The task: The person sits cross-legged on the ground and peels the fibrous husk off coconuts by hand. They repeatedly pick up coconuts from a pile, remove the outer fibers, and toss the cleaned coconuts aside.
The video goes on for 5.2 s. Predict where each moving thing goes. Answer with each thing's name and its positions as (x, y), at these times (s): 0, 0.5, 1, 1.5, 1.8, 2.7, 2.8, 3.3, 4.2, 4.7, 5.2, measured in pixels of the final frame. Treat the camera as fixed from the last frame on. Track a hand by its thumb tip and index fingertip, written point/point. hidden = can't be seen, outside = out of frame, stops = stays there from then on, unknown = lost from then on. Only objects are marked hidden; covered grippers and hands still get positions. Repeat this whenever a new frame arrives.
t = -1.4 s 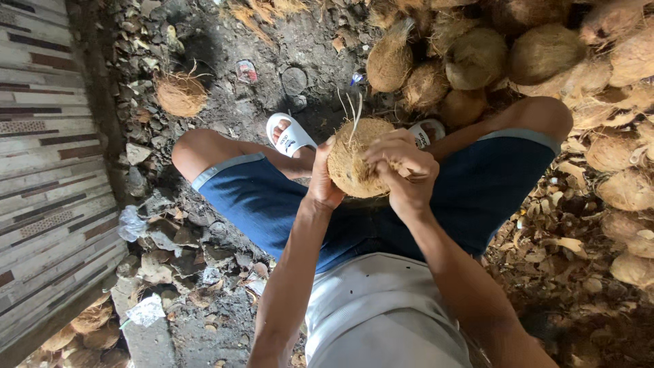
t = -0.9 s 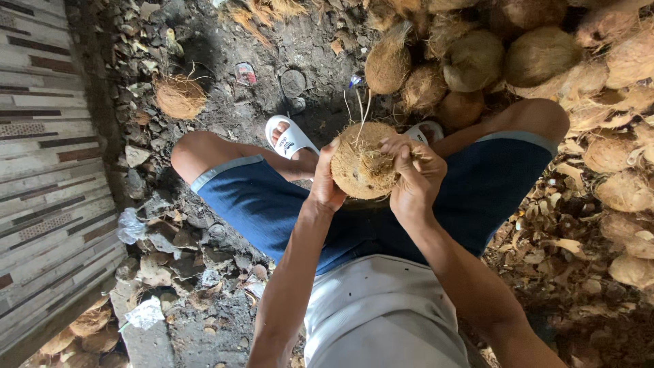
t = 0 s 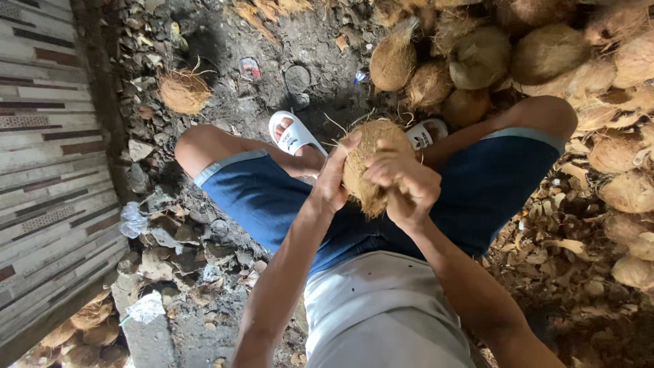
tuft of coconut husk fibers: hidden hidden (405, 163) (412, 141) (387, 163) (412, 138) (413, 134) (404, 152) hidden hidden hidden
left hand: (362, 135)/(374, 141) (368, 126)/(366, 126) (365, 126)/(369, 123) (367, 124)/(371, 119) (352, 128)/(354, 125) (364, 134)/(362, 128) (366, 134)/(364, 128) (362, 129)/(363, 121) (368, 136)/(372, 133) (368, 138)/(374, 135) (372, 141)/(376, 138)
right hand: (377, 172)/(371, 181) (397, 163)/(381, 162) (387, 165)/(376, 160) (393, 141)/(387, 145) (371, 174)/(366, 159) (398, 144)/(386, 155) (402, 142)/(389, 153) (389, 164)/(379, 157) (393, 157)/(391, 157) (395, 166)/(399, 179) (409, 137)/(404, 172)

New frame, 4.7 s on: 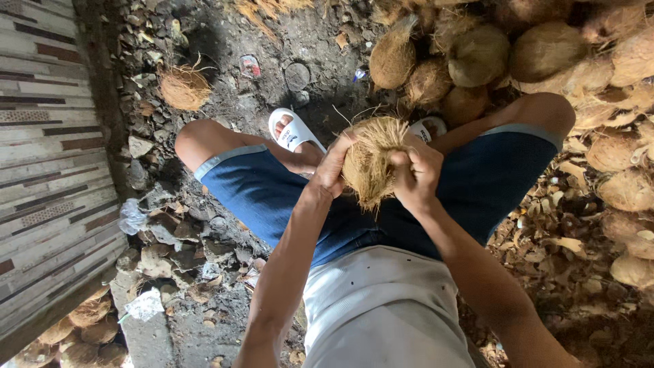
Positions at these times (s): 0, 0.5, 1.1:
right hand: (394, 159)/(398, 173) (408, 131)/(403, 166) (395, 156)/(392, 164)

